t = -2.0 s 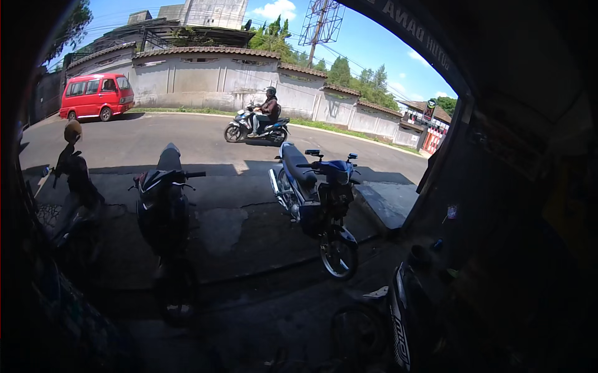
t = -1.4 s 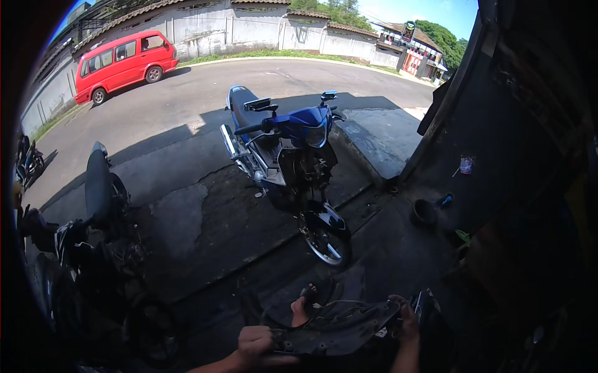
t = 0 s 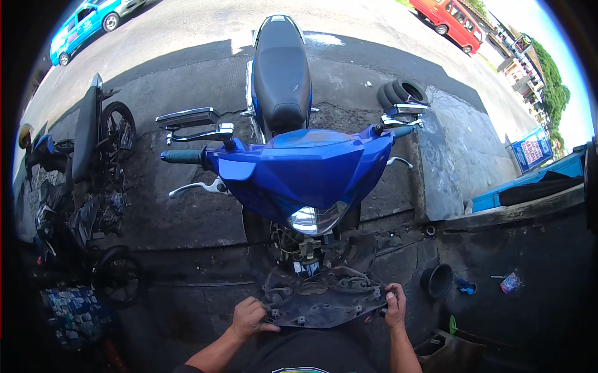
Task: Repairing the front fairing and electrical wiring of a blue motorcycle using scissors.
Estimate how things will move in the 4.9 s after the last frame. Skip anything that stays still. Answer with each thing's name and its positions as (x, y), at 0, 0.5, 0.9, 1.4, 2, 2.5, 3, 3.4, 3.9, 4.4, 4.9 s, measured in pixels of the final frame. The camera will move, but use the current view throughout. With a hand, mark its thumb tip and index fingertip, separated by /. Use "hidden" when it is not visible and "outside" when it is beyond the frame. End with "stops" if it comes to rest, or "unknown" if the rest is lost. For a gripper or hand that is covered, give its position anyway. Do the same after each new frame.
scissors: hidden hidden hidden hidden (396, 285) (345, 272) (321, 268) (318, 272) (305, 263) (293, 254) (295, 257)
black electrical tape roll: hidden hidden hidden hidden (413, 276) (360, 290) (338, 302) (339, 294) (339, 285) hidden hidden
left hand: (279, 329)/(262, 317) (294, 329)/(276, 319) (277, 324)/(264, 321) (324, 288)/(312, 288) (326, 271)/(329, 272) (333, 275)/(336, 276) (322, 264)/(326, 260) (325, 271)/(325, 272) (300, 252)/(327, 270) (298, 264)/(298, 268) (298, 264)/(300, 267)
right hand: (390, 295)/(388, 291) (392, 287)/(390, 283) (386, 298)/(386, 294) (385, 294)/(385, 292) (409, 249)/(403, 254) (369, 261)/(357, 272) (338, 272)/(330, 279) (328, 296)/(338, 260) (327, 292)/(335, 281) (340, 229)/(342, 230) (326, 226)/(326, 218)

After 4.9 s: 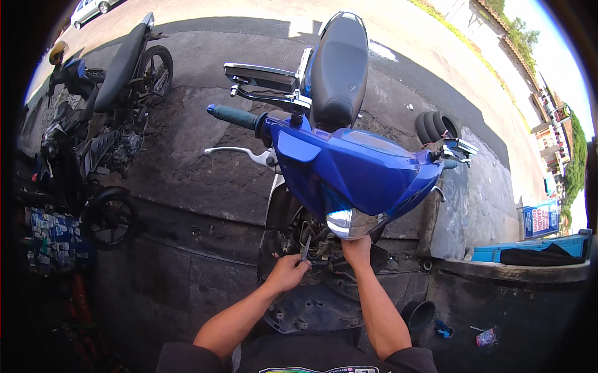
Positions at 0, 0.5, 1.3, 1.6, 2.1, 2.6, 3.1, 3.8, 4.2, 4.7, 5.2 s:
scissors: (306, 252) (310, 281) (337, 277) (343, 275) (346, 273) (344, 277) (334, 279) (335, 280) (334, 280) (331, 286) (330, 289)
wire with pale plastic connector: hidden hidden hidden (342, 282) (343, 279) (339, 282) (331, 290) stops
left hand: (308, 261)/(307, 264) (315, 281)/(311, 282) (306, 268)/(306, 265) (305, 261)/(303, 254) (313, 270)/(309, 264) (321, 284)/(320, 279) (322, 285)/(322, 282) (325, 288)/(325, 285) (325, 290)/(326, 287) stops
right hand: (344, 230)/(347, 223) (311, 297)/(315, 291) (345, 287)/(347, 272) (345, 287)/(347, 273) (345, 282)/(348, 270) (346, 289)/(351, 276) (340, 294)/(343, 280) (339, 295)/(343, 283) (337, 294)/(341, 283) (335, 297)/(339, 279) (336, 301)/(338, 282)

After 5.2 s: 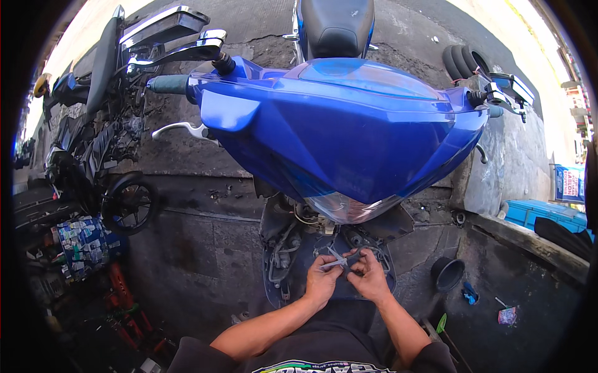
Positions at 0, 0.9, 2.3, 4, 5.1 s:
scissors: (343, 261) (360, 246) (356, 236) (347, 232) (351, 229)
wire with pale plastic connector: (341, 266) (357, 257) (346, 265) (333, 254) (331, 250)
left hand: (341, 265)/(336, 259) (324, 252)/(324, 249) (325, 231)/(322, 219) (328, 264)/(328, 252) (323, 258)/(329, 242)
right hand: (349, 276)/(352, 253) (363, 265)/(366, 241) (345, 252)/(361, 239) (339, 249)/(347, 238) (340, 243)/(350, 233)

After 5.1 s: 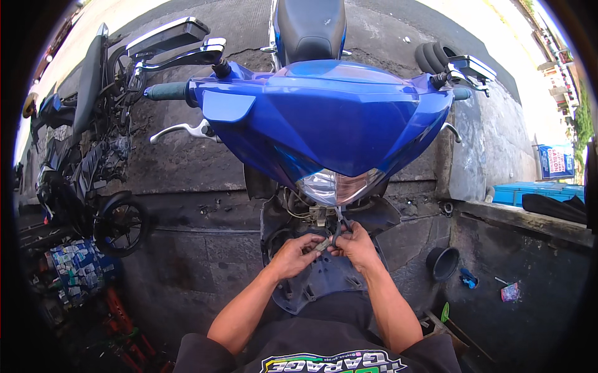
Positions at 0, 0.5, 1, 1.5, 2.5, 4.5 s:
scissors: (341, 223) (338, 223) (327, 253) (335, 251) (340, 247) (233, 285)
left hand: (318, 254)/(322, 238) (321, 254)/(324, 235) (324, 252)/(323, 238) (324, 252)/(324, 243) (317, 257)/(317, 243) (236, 280)/(241, 278)
right hand: (333, 237)/(341, 227) (330, 242)/(339, 232) (329, 260)/(337, 244) (331, 260)/(341, 245) (346, 251)/(351, 233) unknown

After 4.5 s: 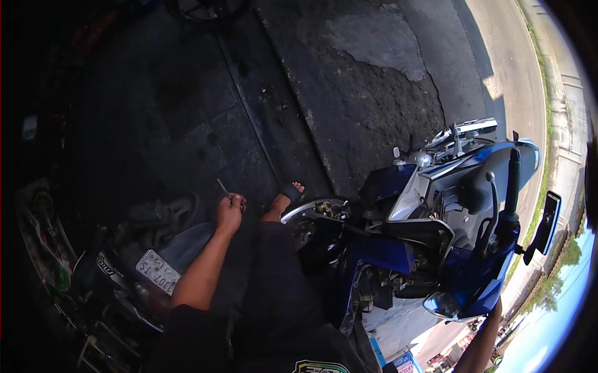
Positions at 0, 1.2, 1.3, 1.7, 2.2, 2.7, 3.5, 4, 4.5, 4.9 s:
dark blue front fairing panel: (364, 280) (364, 280) (364, 280) (365, 272) (366, 273) (368, 274) (340, 291) (345, 295) (380, 327) (386, 323)
scissors: (227, 193) (230, 231) (245, 245) (358, 325) (361, 327) (364, 324) (318, 296) (365, 324) (404, 342) hidden
left hand: (237, 196)/(242, 200) (239, 234)/(240, 241) (259, 234)/(257, 240) (344, 327)/(363, 313) (344, 329)/(350, 319) (349, 327)/(351, 318) (312, 307)/(317, 294) (310, 266)/(319, 257) (396, 342)/(388, 332) (443, 333)/(452, 328)

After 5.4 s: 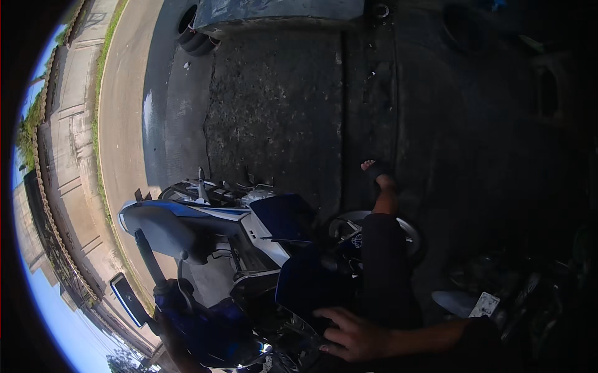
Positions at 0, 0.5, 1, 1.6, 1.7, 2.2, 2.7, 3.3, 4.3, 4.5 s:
dark blue front fairing panel: (308, 289) (315, 288) (312, 286) (321, 289) (330, 292) (348, 309) (350, 311) (366, 324) (369, 307) (369, 307)
scissors: hidden hidden hidden hidden hidden (380, 314) (329, 240) (383, 268) (368, 316) (366, 317)
left hand: (164, 306)/(171, 295) (167, 309)/(171, 294) (198, 297)/(201, 276) (205, 269)/(205, 247) (190, 276)/(188, 255) (190, 316)/(179, 308) (371, 348)/(357, 334) (379, 364)/(377, 357) (365, 315)/(378, 306) (361, 315)/(374, 308)
right hand: (323, 348)/(333, 338) (329, 349)/(337, 339) (326, 353)/(334, 344) (335, 352)/(344, 342) (343, 347)/(354, 337) (388, 328)/(393, 318) (341, 254)/(355, 251) (392, 278)/(410, 285) (381, 326)/(382, 314) (387, 326)/(383, 312)

